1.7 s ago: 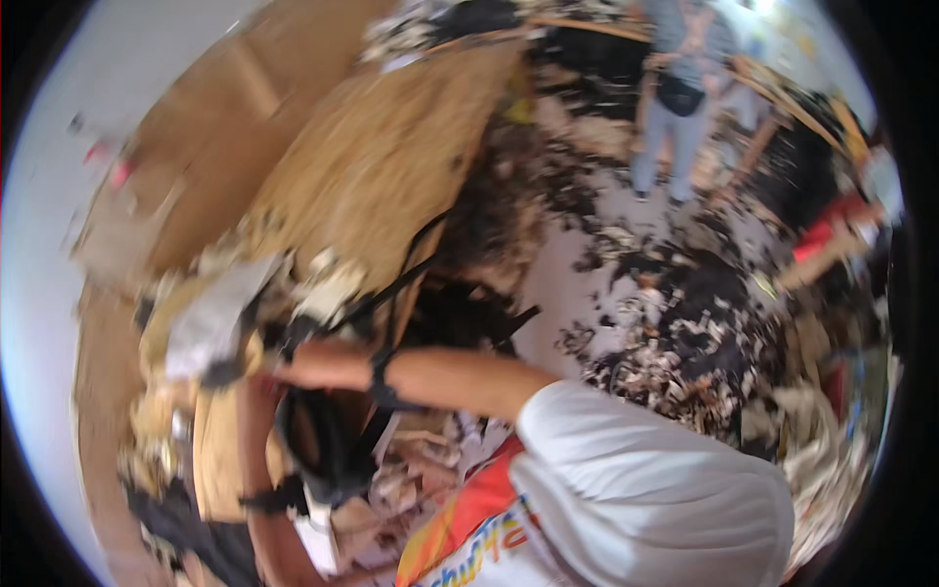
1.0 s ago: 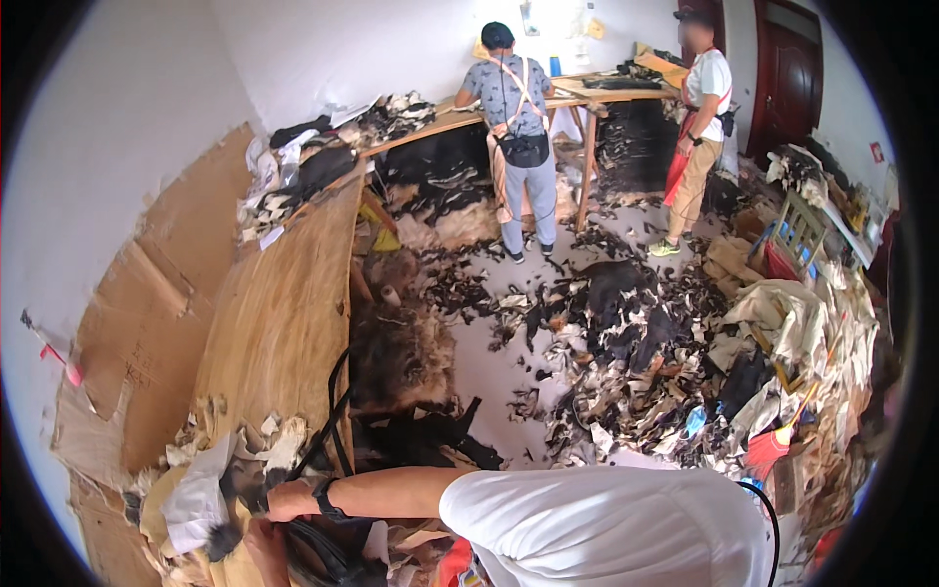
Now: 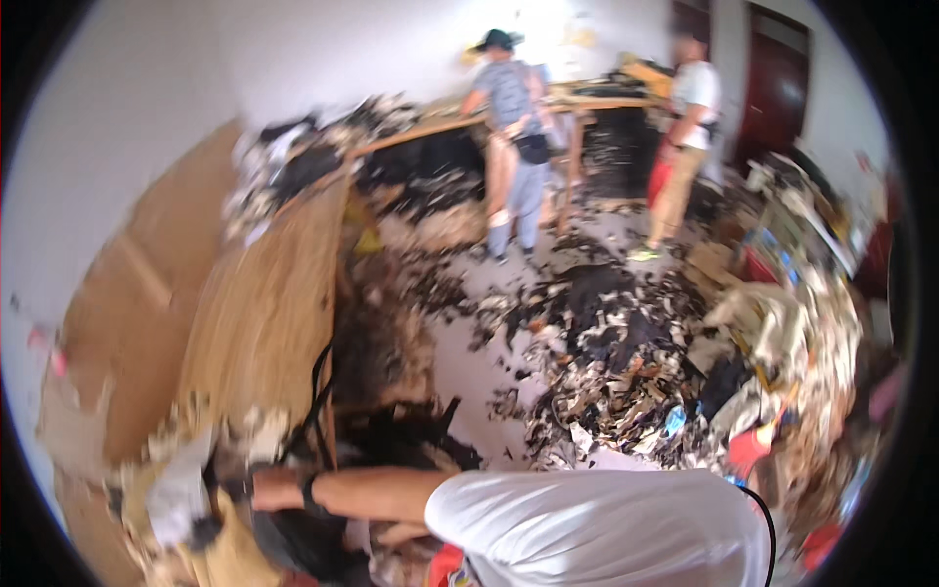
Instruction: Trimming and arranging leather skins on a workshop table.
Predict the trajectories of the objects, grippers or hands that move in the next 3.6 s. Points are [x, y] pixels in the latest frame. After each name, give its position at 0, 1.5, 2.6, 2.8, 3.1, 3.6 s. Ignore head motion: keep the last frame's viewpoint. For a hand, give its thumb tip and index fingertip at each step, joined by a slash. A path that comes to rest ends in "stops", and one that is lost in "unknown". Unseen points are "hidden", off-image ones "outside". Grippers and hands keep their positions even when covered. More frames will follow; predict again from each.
black bag with long strap: [304, 540] outside [421, 539] [400, 550] [368, 560] [394, 555]
left hand: [288, 515]/[285, 508] outside outside/[418, 586] outside outside [387, 579]/[388, 574]
right hand: [261, 501]/[269, 497] [291, 268]/[280, 271] [393, 524]/[399, 523] [372, 528]/[377, 526] [352, 531]/[355, 529] [365, 531]/[367, 526]

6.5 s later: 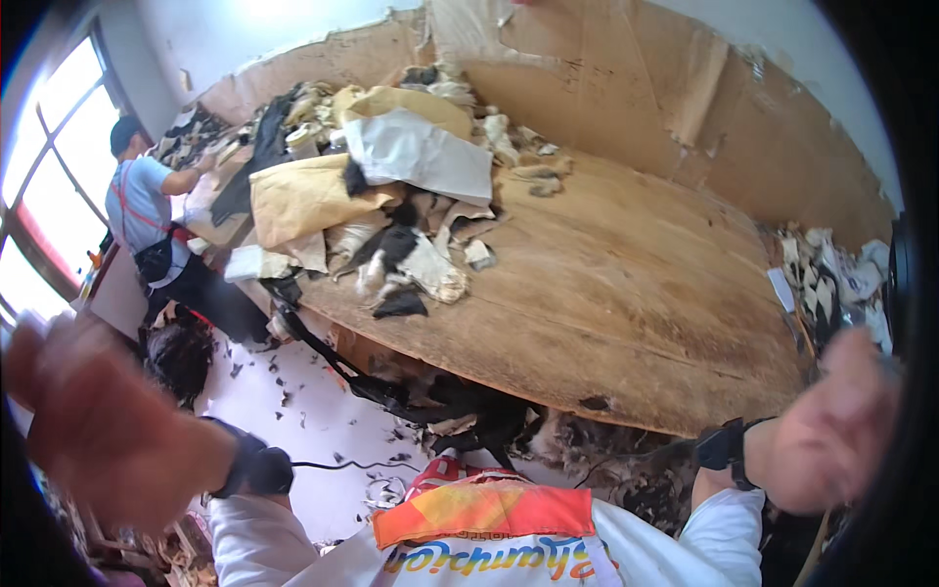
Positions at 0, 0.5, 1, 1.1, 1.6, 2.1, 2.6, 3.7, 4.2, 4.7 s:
white and yellow paper sack: [415, 150] [398, 158] [401, 144] [387, 104] [437, 99] stops
tan paper sack: [311, 198] [311, 198] [311, 198] [311, 198] [311, 198] [316, 192] [283, 74] [387, 123] stops
black fur hide with cream underside: hidden hidden hidden hidden hidden hidden [291, 180] [303, 194] [248, 203] [211, 173]
right hand: [796, 458]/[843, 401] [498, 372]/[500, 362] [511, 358]/[516, 353] [511, 357]/[516, 351] [513, 361]/[516, 356] [516, 360]/[518, 357] [516, 357]/[518, 353] [514, 359]/[516, 355] stops

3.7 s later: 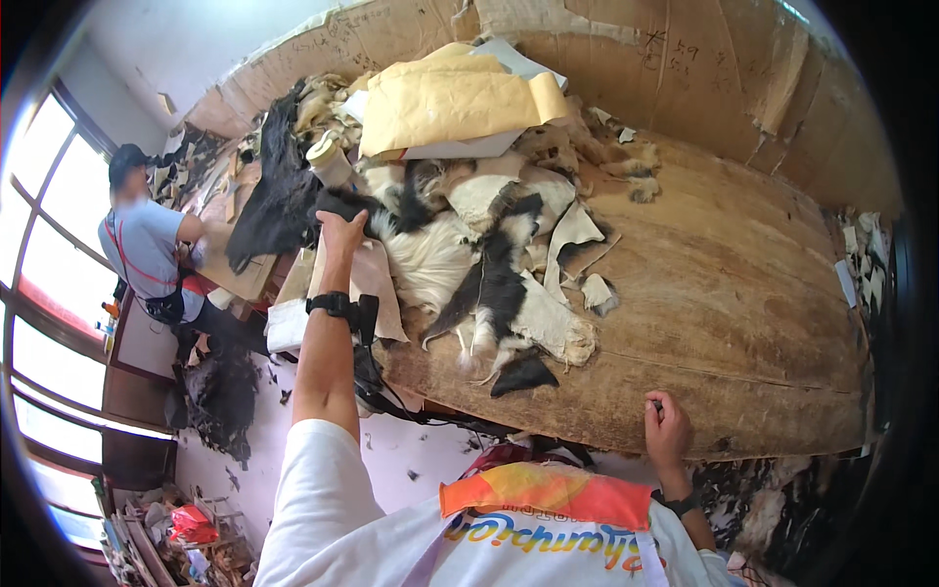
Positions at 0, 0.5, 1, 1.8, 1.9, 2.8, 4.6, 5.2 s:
black fur hide with cream underside: [349, 210] [276, 241] [211, 212] [185, 579] outside outside [803, 395] [795, 408]
left hand: [356, 219]/[330, 215] [224, 207]/[225, 198] [158, 218]/[160, 207] [221, 568]/[210, 551] outside [313, 456]/[313, 425] [725, 454]/[730, 442] [691, 409]/[715, 363]
right hand: [651, 405]/[652, 399] [650, 403]/[651, 397] [648, 405]/[649, 397] [589, 531]/[582, 509] [556, 567]/[541, 529] [791, 530]/[800, 518] [815, 474]/[810, 469] [793, 469]/[800, 460]

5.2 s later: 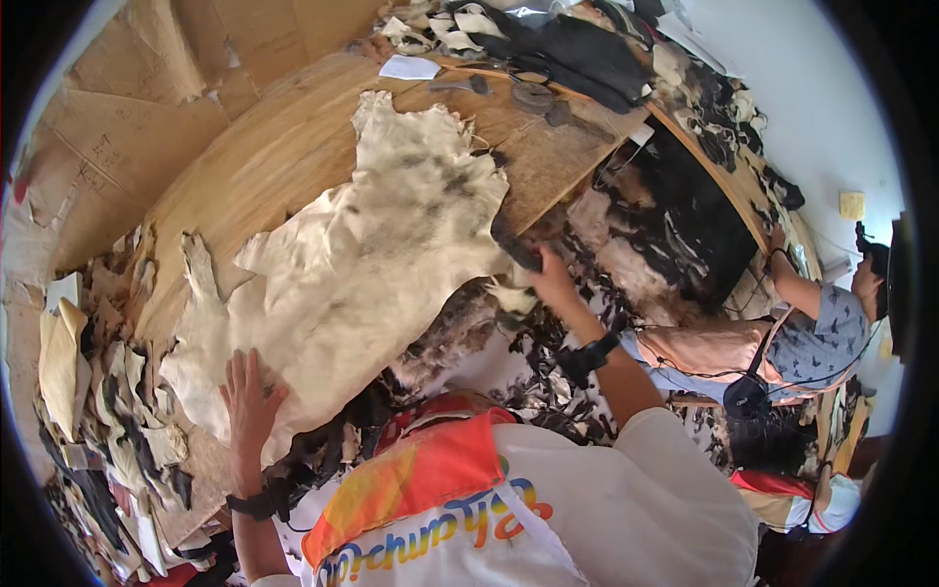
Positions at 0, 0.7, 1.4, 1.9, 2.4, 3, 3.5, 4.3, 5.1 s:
black fur hide with cream underside: [359, 286] [339, 311] [346, 307] [380, 283] [359, 305] [362, 300] [344, 316] [328, 332] [320, 340]
left hand: [280, 395]/[250, 351] [290, 410]/[260, 374] [294, 411]/[256, 382] [329, 380]/[293, 354] [478, 273]/[473, 232] [491, 278]/[486, 242] [484, 283]/[483, 242] [425, 326]/[416, 292] [400, 360]/[385, 323]
right hand: [523, 275]/[527, 255] [514, 231]/[507, 214] [422, 277]/[418, 230] [422, 148]/[432, 118] [388, 144]/[401, 131] [379, 126]/[389, 122] [374, 123]/[378, 124] [327, 241]/[335, 231] [284, 277]/[284, 245]

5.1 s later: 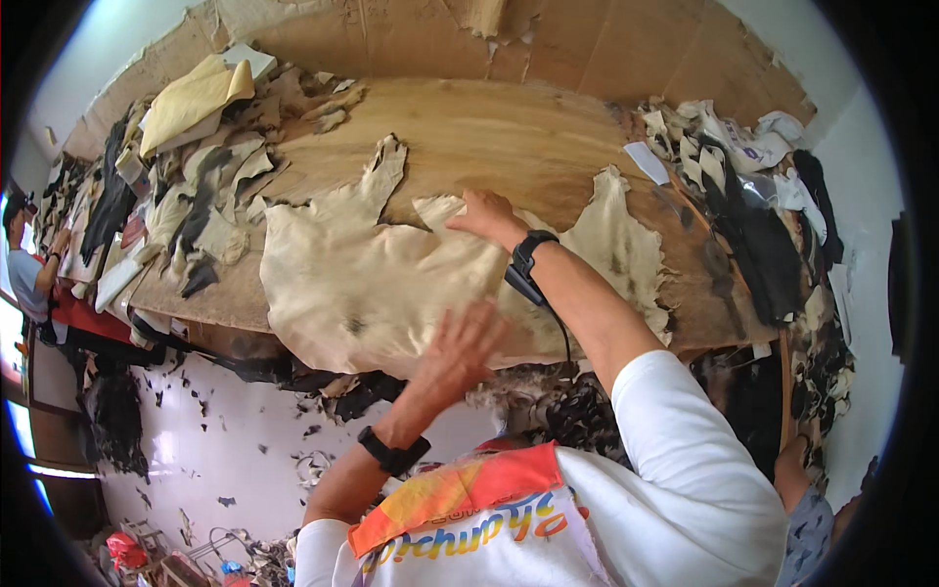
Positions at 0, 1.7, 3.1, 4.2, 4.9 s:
black fur hide with cream underside: [440, 293] [387, 276] [353, 281] [385, 295] [407, 129]
left hand: [492, 362]/[510, 325] [371, 347]/[381, 315] [342, 333]/[343, 302] [359, 406]/[363, 409] [144, 73]/[147, 70]
right hand: [451, 224]/[469, 203] [374, 167]/[385, 158] [288, 216]/[301, 212] [222, 185]/[243, 159] [756, 68]/[725, 83]

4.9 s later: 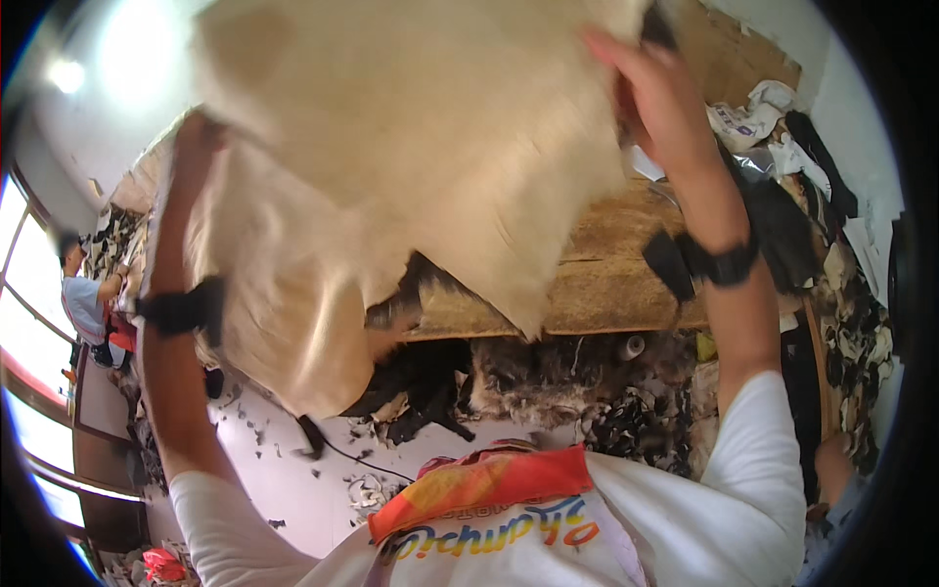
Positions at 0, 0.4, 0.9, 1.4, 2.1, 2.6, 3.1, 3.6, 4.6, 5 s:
black fur hide with cream underside: [396, 161] [548, 266] [549, 277] [548, 285] [532, 281] [531, 288] [511, 289] [513, 289] [497, 290] [486, 289]
left hand: [214, 134]/[215, 132] [477, 252]/[481, 216] [399, 312]/[388, 280] [494, 327]/[496, 290] [581, 338]/[608, 311] [588, 342]/[608, 319] [588, 369]/[605, 335] [557, 342]/[570, 317] [520, 338]/[535, 310] [526, 339]/[538, 314]
right hand: [599, 42]/[591, 66] [719, 310]/[725, 303] [635, 318]/[642, 296] [568, 282]/[572, 253] [607, 227]/[620, 222] [618, 213]/[624, 219] [556, 222]/[573, 213] [549, 205]/[560, 197] [514, 212]/[521, 208] [523, 191]/[529, 188]

